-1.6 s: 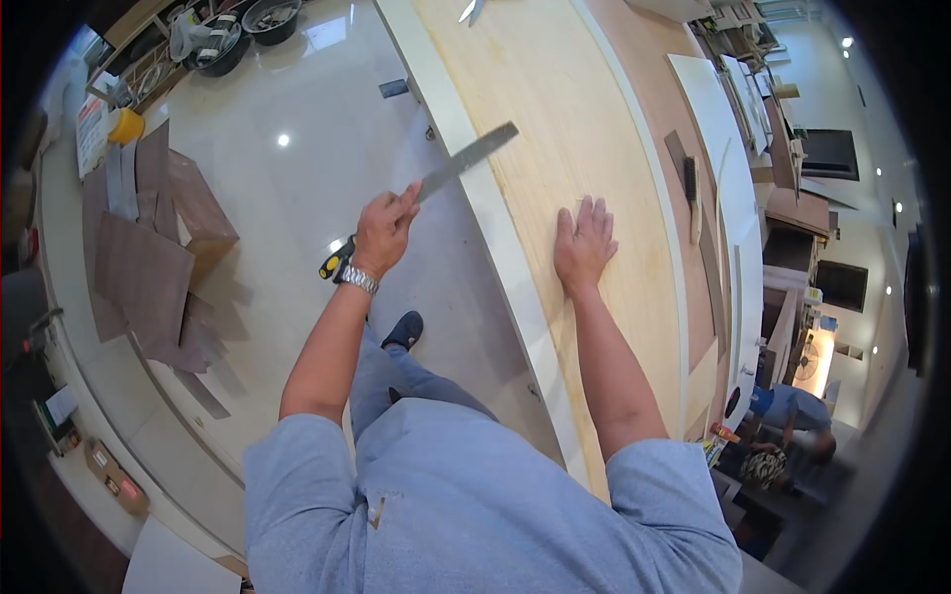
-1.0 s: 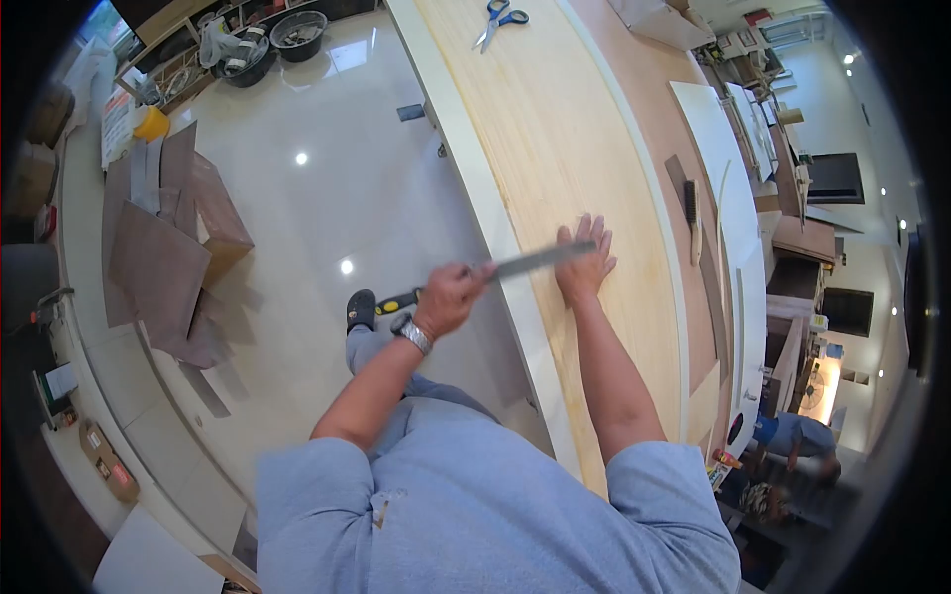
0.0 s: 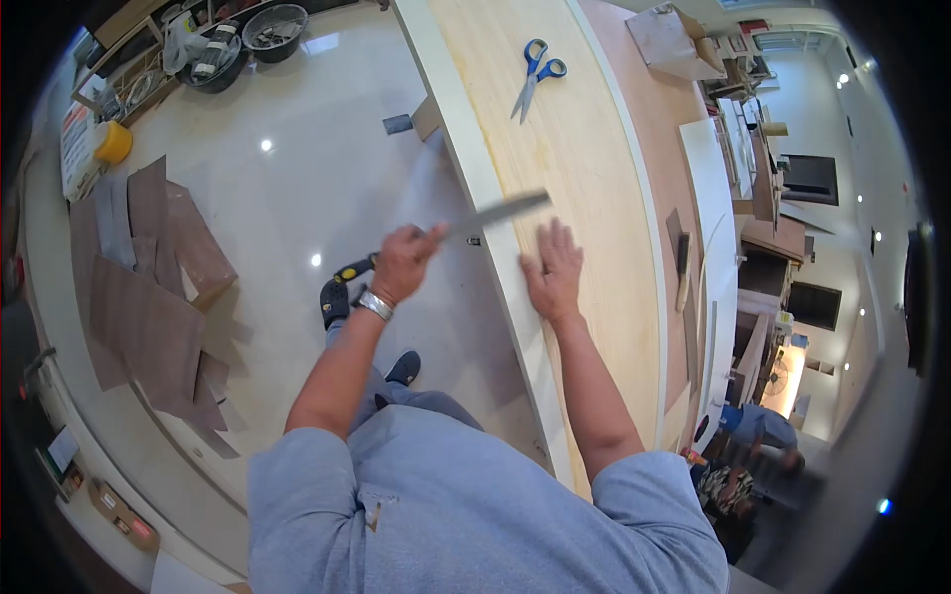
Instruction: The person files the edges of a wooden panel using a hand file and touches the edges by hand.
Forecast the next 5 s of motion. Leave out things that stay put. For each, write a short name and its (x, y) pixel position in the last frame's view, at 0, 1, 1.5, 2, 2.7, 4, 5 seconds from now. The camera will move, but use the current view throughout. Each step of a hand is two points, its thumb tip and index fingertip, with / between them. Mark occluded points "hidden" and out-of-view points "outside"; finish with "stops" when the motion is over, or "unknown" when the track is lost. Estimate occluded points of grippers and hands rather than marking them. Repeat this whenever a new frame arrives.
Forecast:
flat metal hand file with black and yellow handle: (444, 230) (409, 132) (445, 148) (480, 223) (427, 231) (335, 182) (345, 114)
left hand: (433, 246)/(443, 220) (408, 155)/(417, 128) (439, 172)/(448, 147) (471, 240)/(486, 218) (421, 254)/(429, 224) (338, 210)/(329, 183) (340, 133)/(338, 107)

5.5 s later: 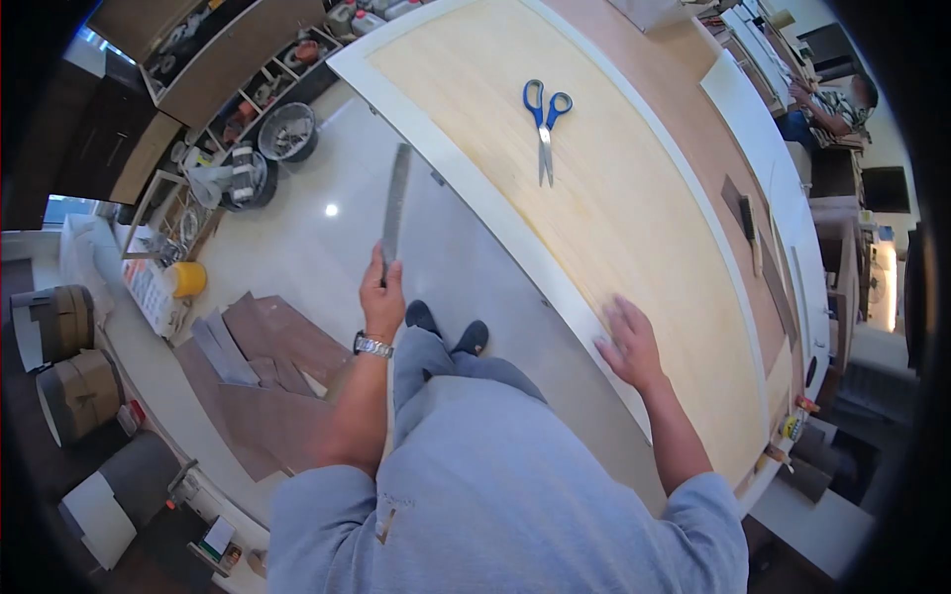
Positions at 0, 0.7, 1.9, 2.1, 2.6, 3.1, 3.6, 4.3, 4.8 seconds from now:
flat metal hand file with black and yellow handle: (391, 242) (467, 219) (435, 171) (399, 176) (410, 201) (440, 199) (379, 134) (359, 153) (329, 113)
left hand: (397, 263)/(379, 241) (462, 239)/(465, 212) (434, 196)/(433, 166) (396, 192)/(397, 163) (414, 218)/(419, 191) (441, 219)/(442, 191) (387, 152)/(382, 123) (365, 171)/(367, 147) (336, 129)/(333, 104)
right hand: (598, 347)/(607, 311) (525, 255)/(530, 223) (575, 206)/(592, 193) (575, 206)/(592, 191) (576, 209)/(593, 193) (574, 209)/(592, 192) (450, 172)/(458, 143) (470, 114)/(478, 97) (472, 115)/(481, 97)

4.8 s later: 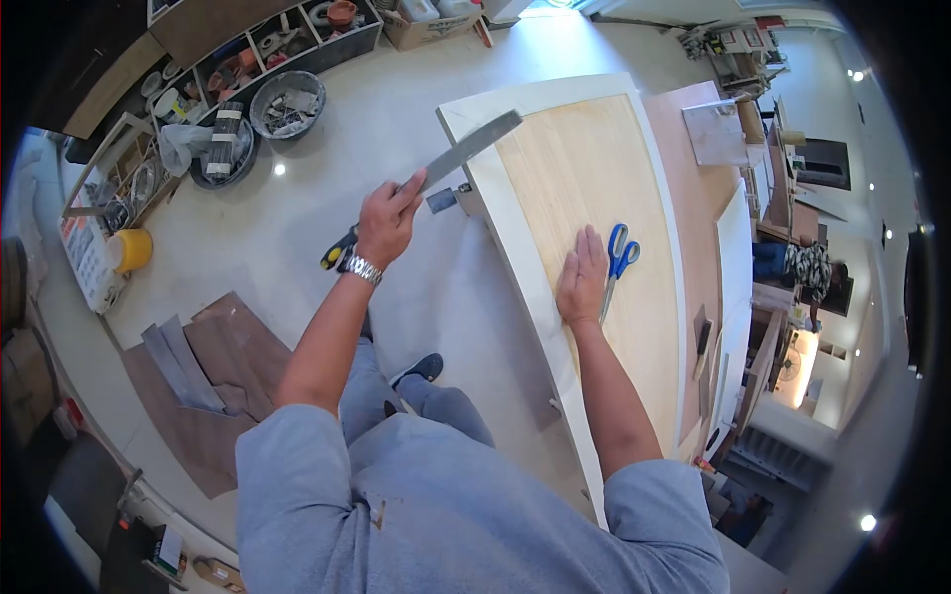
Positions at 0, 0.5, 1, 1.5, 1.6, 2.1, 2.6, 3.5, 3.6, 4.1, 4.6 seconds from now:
flat metal hand file with black and yellow handle: (421, 181) (440, 167) (440, 137) (408, 119) (419, 118) (411, 126) (462, 184) (483, 207) (462, 232) (261, 216) (269, 234)
left hand: (421, 204)/(433, 176) (442, 190)/(453, 157) (433, 158)/(445, 125) (406, 137)/(419, 106) (414, 138)/(427, 107) (404, 149)/(418, 118) (458, 197)/(482, 174) (475, 222)/(495, 198) (463, 246)/(483, 223) (252, 252)/(247, 219) (266, 261)/(256, 228)
right hand: (572, 255)/(582, 233) (571, 254)/(581, 229) (569, 239)/(581, 219) (562, 220)/(578, 208) (563, 222)/(580, 210) (564, 220)/(580, 207) (564, 220)/(580, 208) (541, 238)/(563, 213) (515, 269)/(538, 234) (449, 131)/(474, 122) (437, 109)/(462, 111)

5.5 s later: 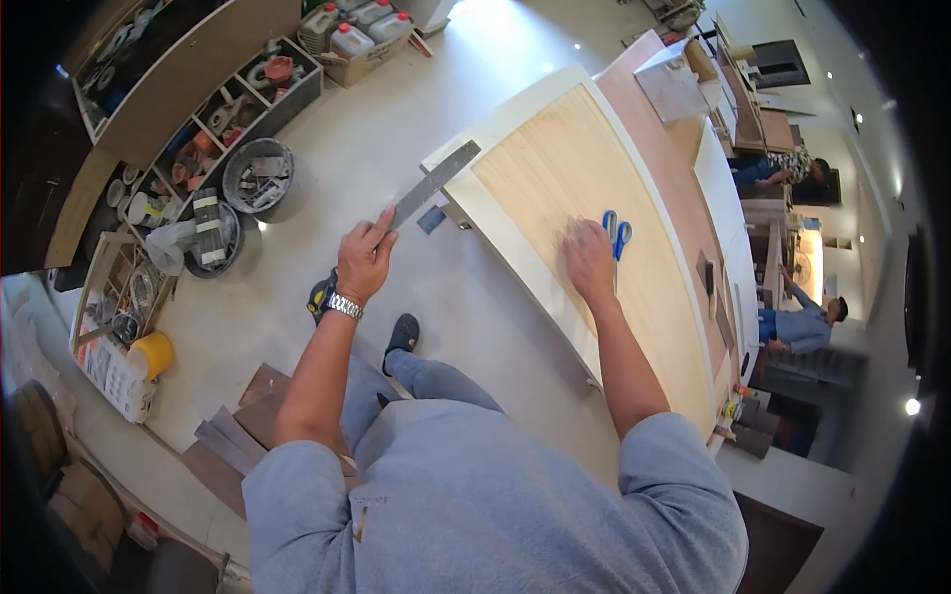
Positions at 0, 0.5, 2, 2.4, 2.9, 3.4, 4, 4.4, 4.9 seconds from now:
flat metal hand file with black and yellow handle: (391, 221) (440, 253) (242, 255) (280, 196) (302, 91) (336, 57) (374, 37) (404, 140) (448, 299)
left hand: (396, 235)/(394, 204) (444, 272)/(451, 245) (257, 269)/(245, 240) (280, 226)/(268, 201) (294, 107)/(296, 87) (325, 68)/(335, 52) (370, 43)/(376, 46) (424, 134)/(416, 132) (457, 322)/(446, 300)
right hand: (568, 239)/(579, 223) (556, 309)/(568, 283) (554, 334)/(563, 327) (593, 340)/(603, 334) (578, 338)/(584, 363) (553, 312)/(567, 338) (568, 348)/(580, 366) (571, 354)/(584, 357) (543, 310)/(558, 308)

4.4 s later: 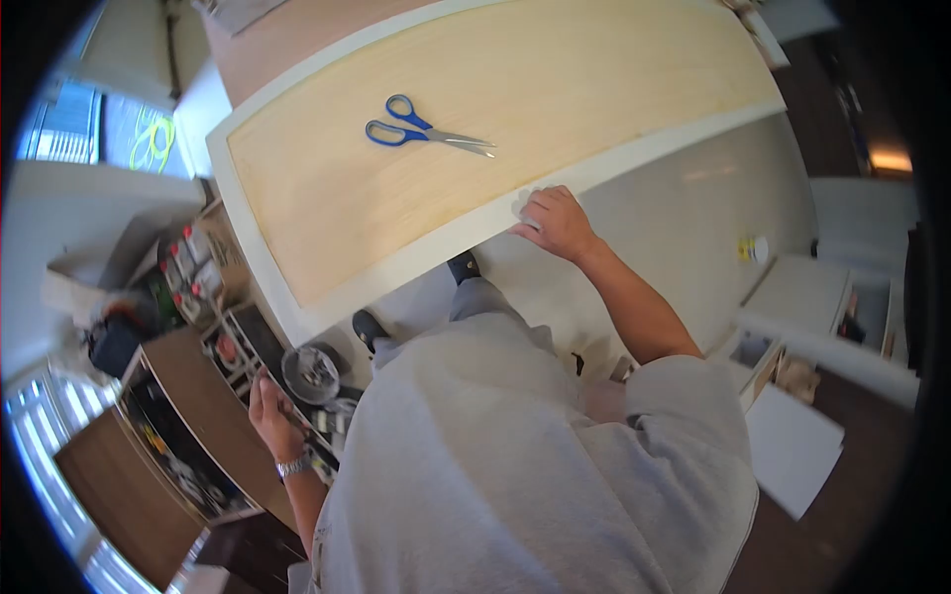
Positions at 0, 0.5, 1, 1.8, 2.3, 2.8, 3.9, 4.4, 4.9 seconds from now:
flat metal hand file with black and yellow handle: (272, 389) (387, 395) (520, 400) (518, 281) (528, 247) (520, 257) (546, 353) (553, 350) (539, 303)
left hand: (266, 381)/(267, 367) (404, 400)/(392, 385) (533, 401)/(511, 398) (528, 278)/(505, 278) (536, 246)/(519, 240) (529, 251)/(513, 241) (561, 351)/(539, 361) (567, 348)/(546, 360) (548, 299)/(527, 304)
right hand: (517, 233)/(527, 219) (444, 269)/(449, 249) (508, 231)/(512, 208) (533, 188)/(538, 169) (590, 126)/(593, 118) (592, 122)/(591, 116) (562, 257)/(528, 263) (484, 245)/(432, 230) (561, 208)/(517, 185)

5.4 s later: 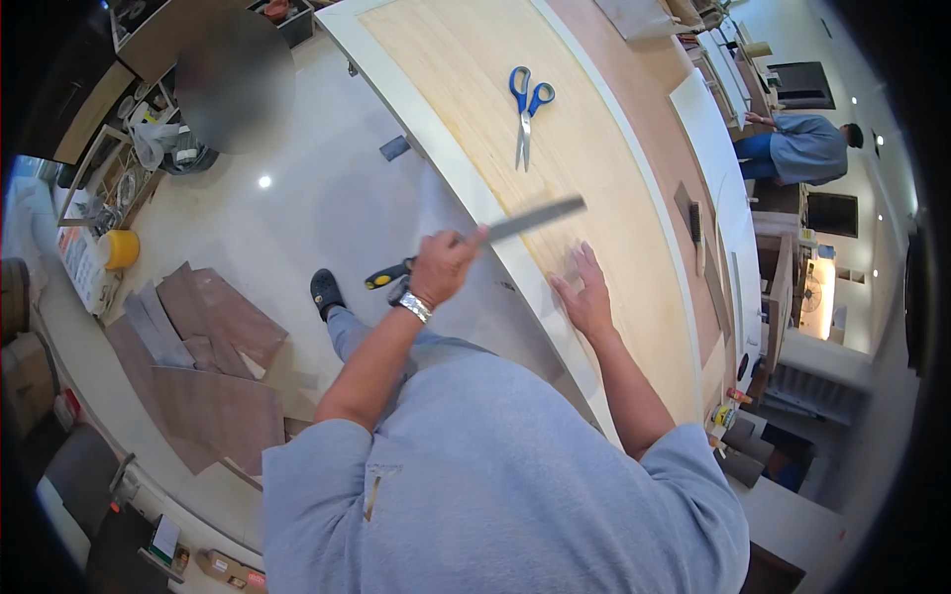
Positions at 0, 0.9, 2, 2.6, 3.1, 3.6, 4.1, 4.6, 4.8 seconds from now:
flat metal hand file with black and yellow handle: (475, 241) (227, 361) (159, 114) outside outside outside outside stops
left hand: (471, 252)/(483, 225) (236, 374)/(220, 357) (156, 123)/(155, 116) outside outside outside outside outside outside
right hand: (554, 281)/(573, 252) (426, 142)/(442, 115) (305, 24)/(321, 9) outside outside outside outside/(414, 6) outside/(441, 31) (419, 1)/(441, 36)

